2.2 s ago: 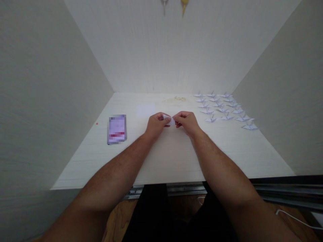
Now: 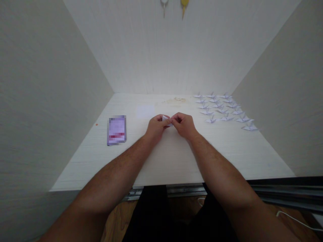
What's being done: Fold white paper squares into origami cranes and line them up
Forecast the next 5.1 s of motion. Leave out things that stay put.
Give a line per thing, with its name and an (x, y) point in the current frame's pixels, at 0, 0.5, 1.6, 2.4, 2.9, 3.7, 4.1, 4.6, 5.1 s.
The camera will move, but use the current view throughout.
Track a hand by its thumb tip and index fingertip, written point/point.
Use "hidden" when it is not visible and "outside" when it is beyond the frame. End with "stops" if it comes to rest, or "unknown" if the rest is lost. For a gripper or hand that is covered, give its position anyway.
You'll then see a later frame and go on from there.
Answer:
left hand: (173, 120)/(169, 119) (172, 120)/(169, 119) (172, 120)/(170, 119) (173, 120)/(169, 120) (171, 117)/(168, 120) (164, 113)/(166, 117) (172, 118)/(168, 119) (173, 119)/(170, 119) (171, 120)/(168, 120)

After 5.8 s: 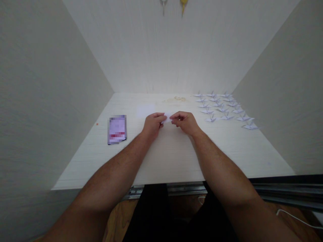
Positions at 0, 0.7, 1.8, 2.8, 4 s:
left hand: (168, 117)/(165, 116) (172, 122)/(170, 117) (172, 122)/(169, 123) (171, 121)/(168, 123) (170, 118)/(167, 119)

